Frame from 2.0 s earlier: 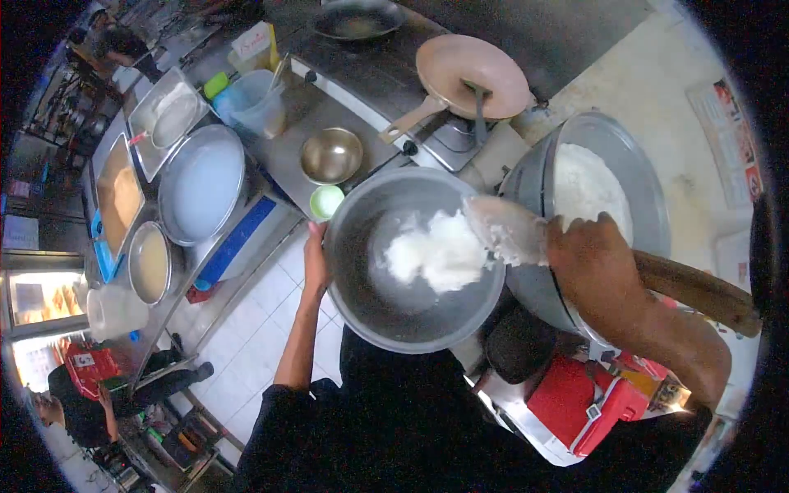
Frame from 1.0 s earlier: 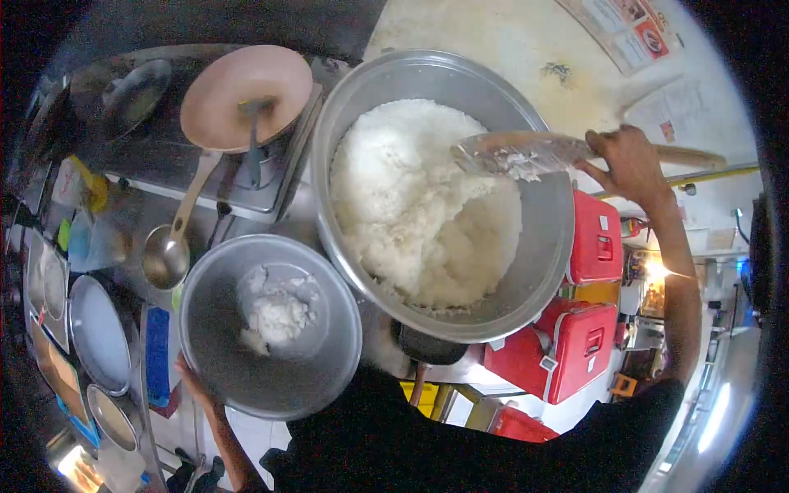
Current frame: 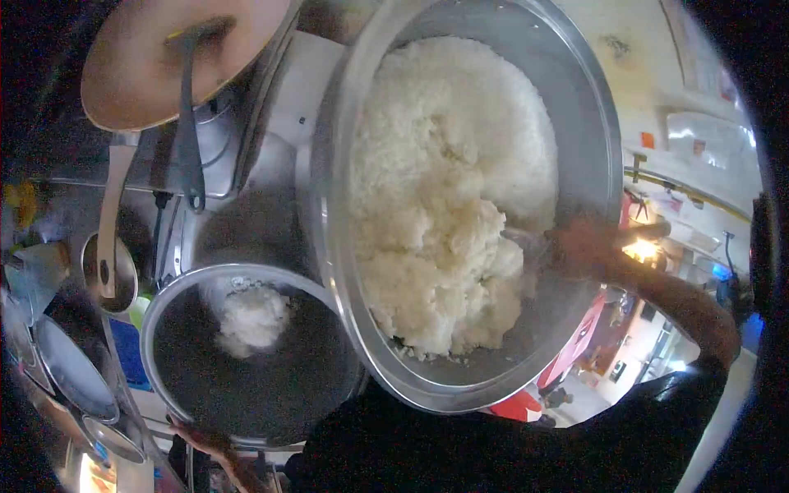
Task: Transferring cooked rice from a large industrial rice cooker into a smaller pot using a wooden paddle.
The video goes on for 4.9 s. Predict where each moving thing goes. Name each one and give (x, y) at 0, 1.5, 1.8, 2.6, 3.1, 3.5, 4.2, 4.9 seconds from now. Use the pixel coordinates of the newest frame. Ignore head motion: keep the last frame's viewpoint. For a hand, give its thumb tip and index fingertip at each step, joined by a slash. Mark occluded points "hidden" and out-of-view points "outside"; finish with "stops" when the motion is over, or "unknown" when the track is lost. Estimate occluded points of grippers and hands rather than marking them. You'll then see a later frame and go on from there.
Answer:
wooden rice paddle: (561, 246) (608, 245) (639, 259) (422, 424) (672, 299) (634, 228) (600, 206) (557, 243)
round gray basin: (253, 355) (249, 321) (253, 319) (248, 363) (251, 322) (238, 337) (253, 343) (254, 342)
left hand: (181, 435)/(169, 415) (174, 396)/(164, 376) (170, 389)/(168, 363) (168, 405)/(173, 365) (162, 395)/(165, 361) (169, 401)/(149, 377) (175, 425)/(157, 393) (174, 433)/(159, 389)
right hand: (557, 264)/(558, 242) (602, 262)/(604, 242) (631, 285)/(635, 268) (446, 450)/(494, 422) (675, 313)/(684, 308) (617, 240)/(623, 234) (589, 230)/(607, 205) (540, 269)/(561, 239)

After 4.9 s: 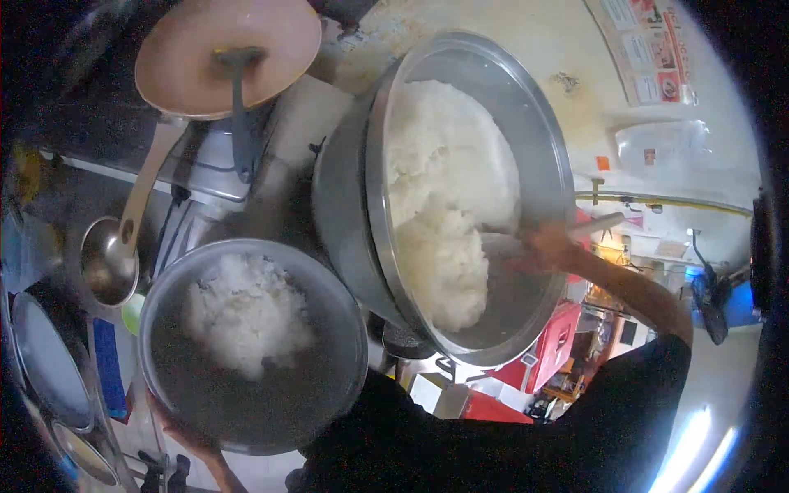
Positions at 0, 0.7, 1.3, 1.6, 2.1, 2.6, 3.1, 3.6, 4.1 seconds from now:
wooden rice paddle: (524, 246) (498, 264) (539, 278) (550, 288) (528, 351) (449, 344) (588, 254) (588, 229) (553, 206)
round gray basin: (253, 346) (250, 339) (248, 338) (250, 336) (246, 350) (253, 345) (249, 331) (229, 336) (202, 374)
left hand: (160, 432)/(147, 389) (170, 396)/(150, 374) (164, 406)/(145, 367) (161, 403)/(149, 366) (155, 412)/(151, 364) (151, 430)/(151, 380) (151, 411)/(147, 371) (157, 409)/(133, 378) (163, 419)/(137, 395)
right hand: (512, 269)/(527, 245) (490, 287)/(506, 277) (535, 292)/(537, 290) (547, 309)/(551, 300) (527, 390)/(547, 338) (452, 373)/(494, 324) (611, 278)/(613, 272) (579, 241)/(589, 230) (548, 219)/(560, 206)

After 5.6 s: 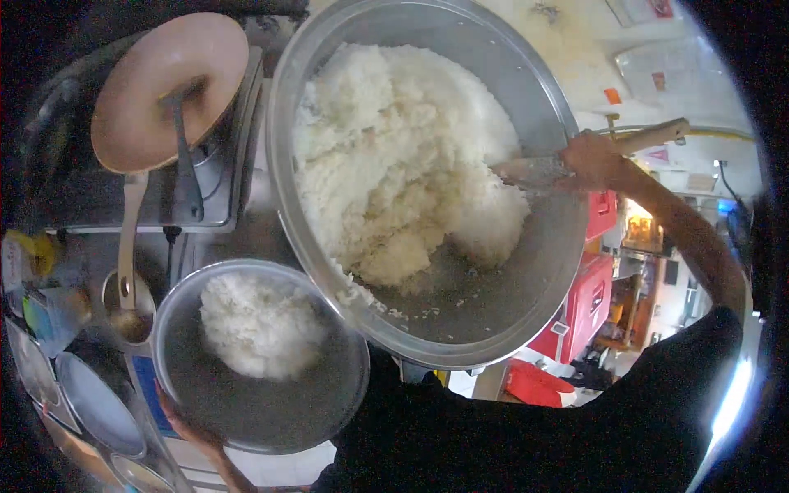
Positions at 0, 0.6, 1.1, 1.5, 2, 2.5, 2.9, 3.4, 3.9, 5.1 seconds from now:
wooden rice paddle: (567, 164) (524, 220) (503, 241) (538, 232) (607, 285) (358, 377) (352, 389) (325, 383) (331, 370) (316, 375)
round gray basin: (261, 356) (264, 359) (265, 354) (261, 353) (262, 349) (235, 382) (264, 366) (252, 371) (270, 365) (259, 367)
black stove knob: (60, 237) (60, 237) (60, 237) (60, 237) (60, 237) (60, 237) (60, 237) (60, 237) (77, 223) (58, 232)
left hand: (169, 413)/(157, 384) (172, 412)/(160, 391) (177, 405)/(162, 382) (171, 424)/(160, 380) (169, 404)/(169, 370) (183, 389)/(192, 386) (109, 310)/(104, 305) (70, 230)/(71, 230) (79, 218)/(82, 223) (186, 294)/(193, 274)
right hand: (564, 187)/(580, 165) (510, 244)/(530, 220) (493, 262)/(508, 240) (518, 255)/(530, 241) (587, 300)/(592, 289) (376, 387)/(366, 364) (361, 414)/(373, 384) (347, 433)/(354, 413) (349, 428)/(359, 407) (341, 439)/(359, 423)

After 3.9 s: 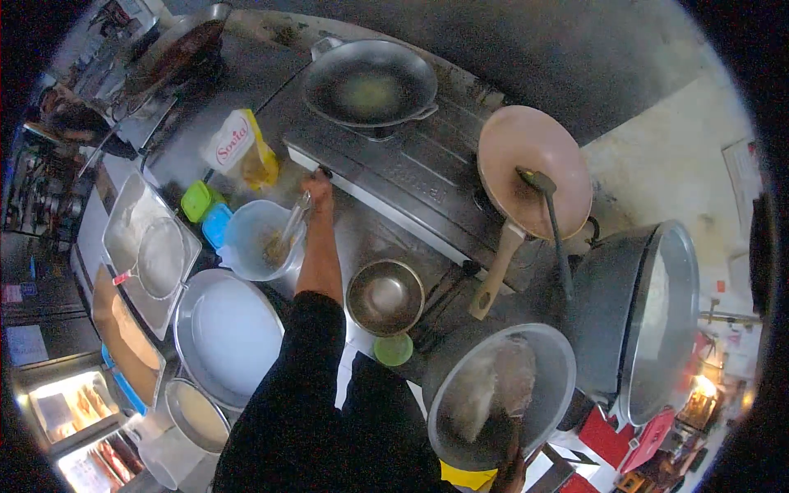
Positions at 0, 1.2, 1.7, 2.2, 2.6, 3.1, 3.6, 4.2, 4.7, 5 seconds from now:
wooden rice paddle: (515, 417) (511, 416) (503, 422) (509, 419) (519, 425) (529, 438) (596, 455) (713, 356) (712, 306) (703, 297)
round gray basin: (501, 397) (504, 395) (502, 395) (508, 394) (513, 397) (514, 403) (514, 403) (480, 382) (486, 394) (475, 391)
left hand: (318, 169)/(312, 175) (527, 329)/(531, 318) (539, 261)/(534, 257) (549, 255)/(543, 250) (567, 255)/(560, 251) (542, 279)/(520, 266) (393, 379)/(386, 365) (360, 394)/(350, 375) (378, 400)/(358, 384) (381, 398)/(358, 384)
right hand: (505, 462)/(518, 449) (499, 467)/(519, 458) (489, 467)/(505, 462) (500, 468)/(517, 458) (511, 459)/(529, 441) (543, 480)/(539, 476) outside/(598, 485) (715, 365)/(717, 355) (708, 309)/(709, 307) (697, 302)/(701, 296)

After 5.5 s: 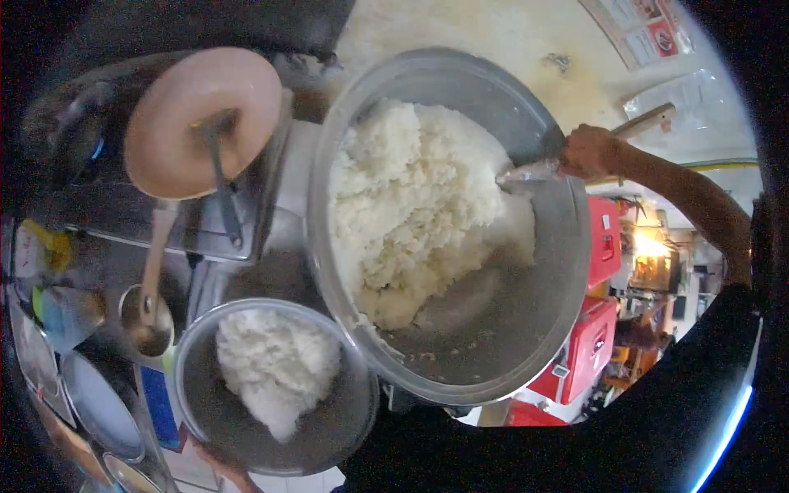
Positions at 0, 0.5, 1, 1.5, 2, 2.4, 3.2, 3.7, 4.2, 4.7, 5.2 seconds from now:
wooden rice paddle: (567, 160) (583, 203) (567, 179) (540, 265) (499, 281) (512, 276) (587, 345) (403, 406) (338, 371) (340, 403) (330, 387)
round gray basin: (275, 387) (276, 387) (273, 389) (276, 387) (278, 394) (279, 401) (265, 418) (267, 399) (265, 410) stops
left hand: (204, 448)/(188, 433) (194, 436)/(182, 419) (192, 438)/(176, 417) (185, 438)/(177, 408) (200, 424)/(176, 405) (190, 431)/(177, 403) (179, 430)/(182, 394) (210, 426)/(216, 414) stops
right hand: (555, 170)/(568, 154) (583, 219)/(597, 211) (567, 195)/(581, 184) (529, 280)/(542, 269) (494, 293)/(509, 283) (516, 282)/(533, 278) (584, 355)/(583, 352) (419, 422)/(432, 409) (324, 377)/(327, 367) (344, 415)/(349, 397) (356, 398)/(323, 374)

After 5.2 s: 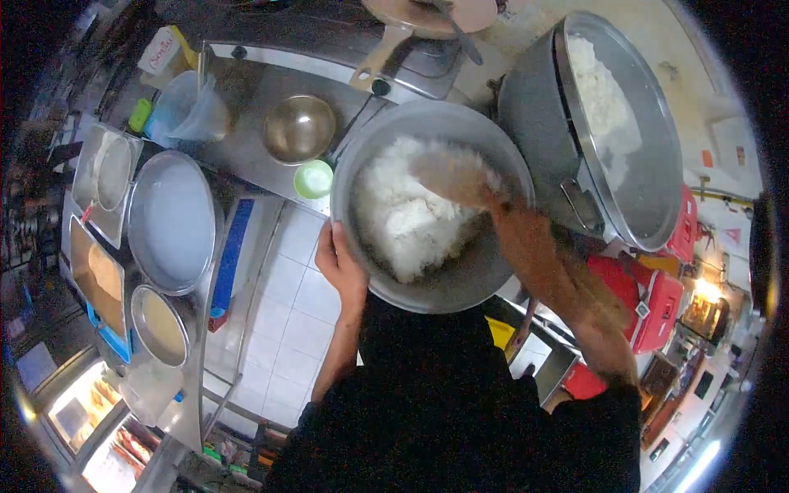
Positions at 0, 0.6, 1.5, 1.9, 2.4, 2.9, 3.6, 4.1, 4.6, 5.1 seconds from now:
wooden rice paddle: (499, 207) (518, 287) (508, 201) (525, 266) (696, 232) (704, 138) (640, 75) (647, 120) (625, 180) (619, 198)
round gray basin: (433, 207) (431, 207) (431, 207) (433, 206) (408, 207) (384, 219) (391, 239) (408, 240) (409, 244) (401, 237)
left hand: (338, 224)/(348, 221) (336, 223)/(343, 217) (337, 223)/(342, 214) (331, 227)/(341, 223) (300, 237)/(305, 228) (295, 246)/(278, 231) (315, 279)/(292, 257) (300, 276)/(292, 255) (282, 279)/(291, 259) (284, 255)/(295, 241)
right hand: (517, 225)/(501, 189) (535, 303)/(515, 273) (510, 222)/(509, 199) (545, 291)/(540, 271) (701, 269)/(699, 257) (698, 135)/(698, 131) (628, 90)/(636, 83) (638, 127)/(658, 132) (615, 183)/(622, 187) (619, 205)/(621, 212)

